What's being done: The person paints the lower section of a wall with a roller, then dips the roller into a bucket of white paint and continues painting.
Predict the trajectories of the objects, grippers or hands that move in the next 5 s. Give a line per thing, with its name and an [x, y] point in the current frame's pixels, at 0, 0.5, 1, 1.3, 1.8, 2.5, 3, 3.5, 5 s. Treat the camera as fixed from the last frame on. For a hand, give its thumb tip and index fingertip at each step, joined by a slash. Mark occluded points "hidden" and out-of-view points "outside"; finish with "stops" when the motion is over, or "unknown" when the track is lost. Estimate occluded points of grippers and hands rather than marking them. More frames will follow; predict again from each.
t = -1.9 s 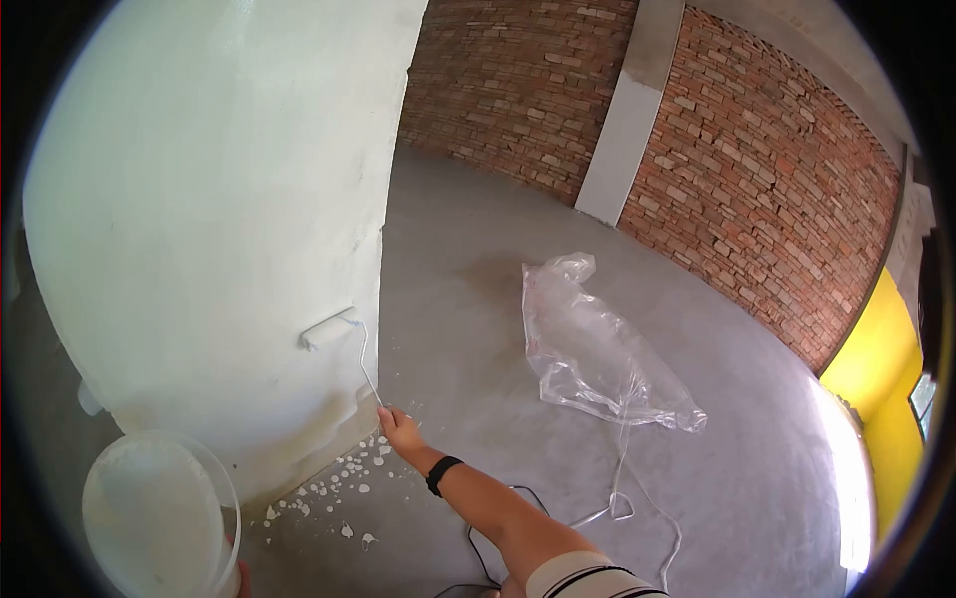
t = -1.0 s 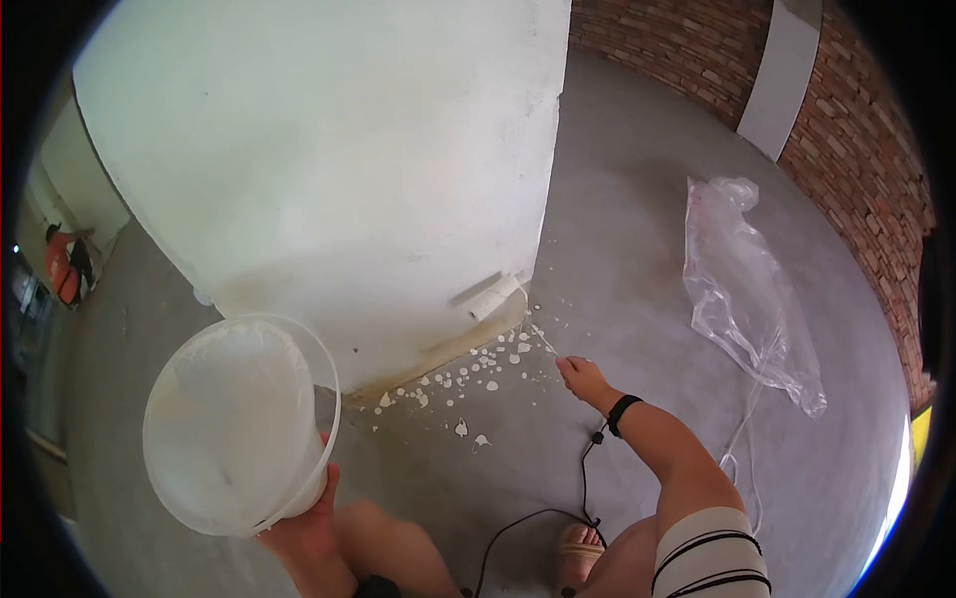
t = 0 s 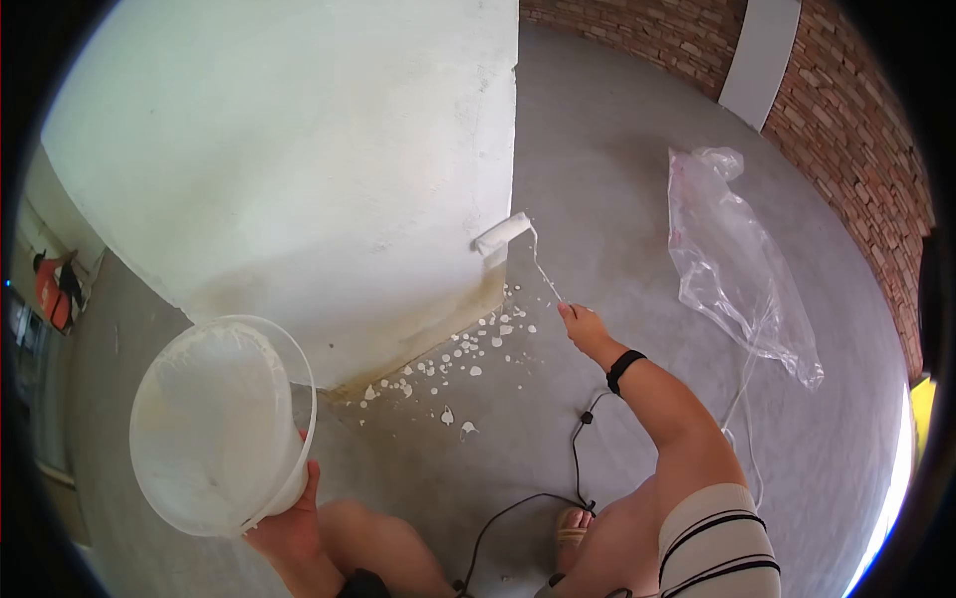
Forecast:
small paint roller with teal handle: [536, 262] [533, 294] [537, 246] [515, 193] [524, 307] [514, 192] [522, 298] [515, 322] [524, 294]
translucent white paint bucket: [218, 429] [218, 429] [217, 439] [214, 440] [214, 439] [220, 434] [215, 433] hidden [209, 449]
right hand: [560, 303]/[567, 319] [560, 323]/[574, 343] [572, 288]/[583, 308] [538, 259]/[542, 284] [547, 335]/[556, 356] [531, 253]/[533, 282] [546, 334]/[555, 352] [530, 341]/[541, 363] [553, 317]/[562, 332]

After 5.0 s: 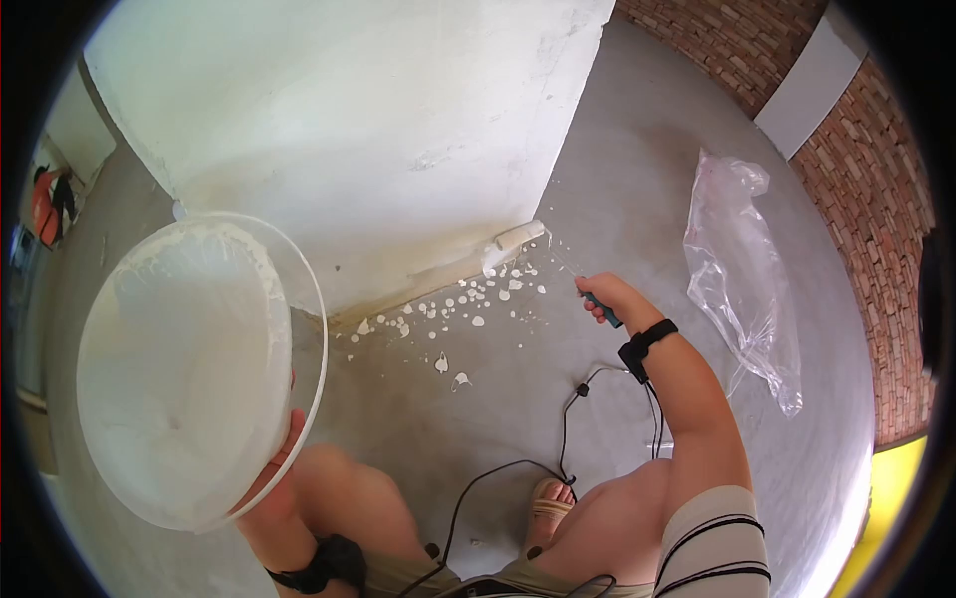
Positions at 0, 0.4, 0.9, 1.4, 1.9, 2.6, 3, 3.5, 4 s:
small paint roller with teal handle: [550, 251] [536, 272] [602, 182] [528, 170] [348, 375] [367, 334] [391, 231] [396, 272] [573, 148]
translucent white paint bucket: [190, 374] [180, 378] [250, 373] [275, 377] [311, 384] [288, 361] [260, 349] [270, 336] [244, 343]
left hand: [179, 436]/[214, 370] [174, 444]/[205, 371] [153, 473]/[168, 419] [157, 453]/[180, 401] [196, 417]/[231, 371] [202, 407]/[220, 364] [191, 396]/[207, 346] [205, 387]/[226, 340] [198, 424]/[215, 370]
right hand: [575, 281]/[580, 297] [544, 291]/[556, 307] [661, 231]/[669, 245] [699, 308]/[668, 281] [496, 393]/[509, 367] [519, 375]/[535, 353] [540, 296]/[532, 345] [542, 333]/[520, 388] [573, 236]/[569, 245]

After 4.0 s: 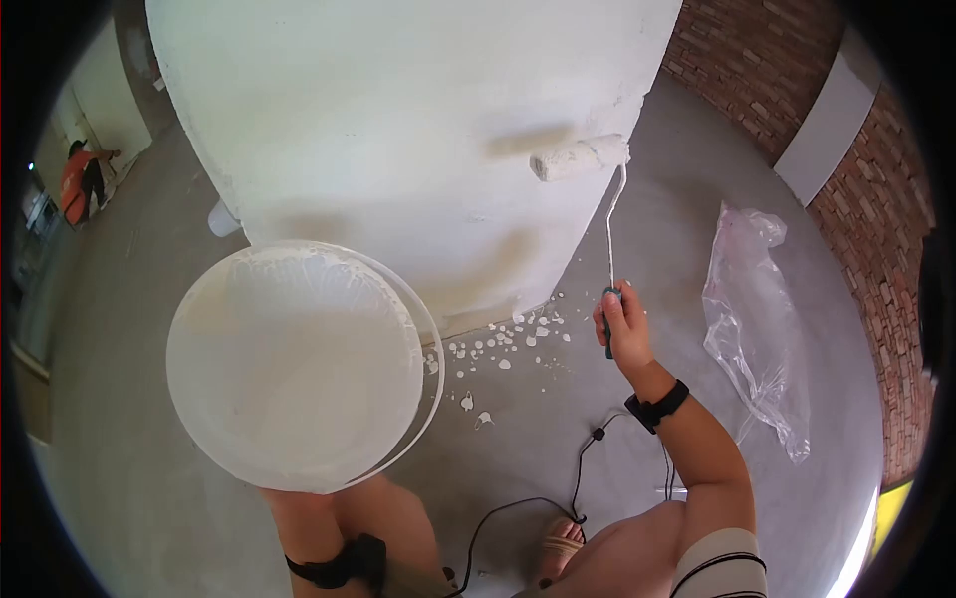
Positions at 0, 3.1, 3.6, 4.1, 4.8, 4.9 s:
small paint roller with teal handle: [611, 212] [581, 280] [603, 198] [562, 299] [619, 227] [612, 234]
translucent white paint bucket: [296, 366] [278, 372] hidden hidden [279, 374] [275, 373]
right hand: [606, 294]/[601, 301] [588, 335]/[589, 344] [600, 267]/[597, 269] [575, 347]/[580, 350] [616, 285]/[610, 289] [612, 292]/[608, 295]

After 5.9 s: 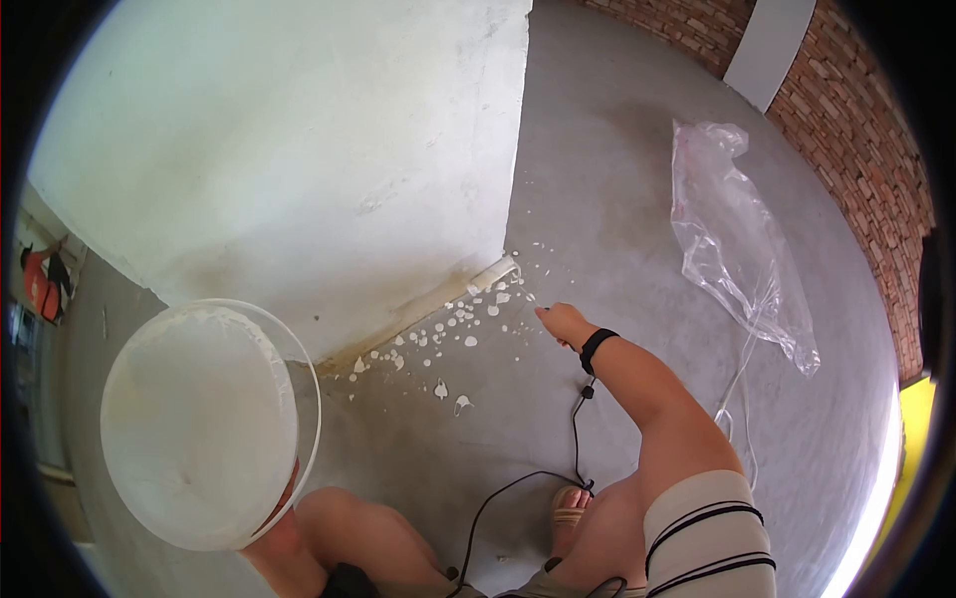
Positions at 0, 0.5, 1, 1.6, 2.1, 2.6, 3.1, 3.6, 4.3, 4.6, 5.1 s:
small paint roller with teal handle: [521, 286] [515, 274] [513, 260] [499, 292] [485, 260] [474, 311] [458, 290] [450, 308] [433, 303] [425, 283] [434, 338]
translucent white paint bucket: [202, 426] [202, 434] [200, 437] [189, 440] hidden hidden hidden hidden [191, 449] [195, 451] [184, 447]
left hand: [208, 511]/[216, 428] [189, 491]/[206, 433] [191, 493]/[214, 433] [199, 530]/[204, 444] unknown
right hand: [536, 309]/[550, 325] [541, 299]/[556, 322] [550, 283]/[557, 304] [504, 310]/[515, 327] [530, 287]/[539, 309] [481, 325]/[491, 339] [492, 305]/[501, 323] [478, 322]/[488, 337] [465, 322]/[476, 339] [478, 308]/[488, 329] [438, 348]/[447, 360]

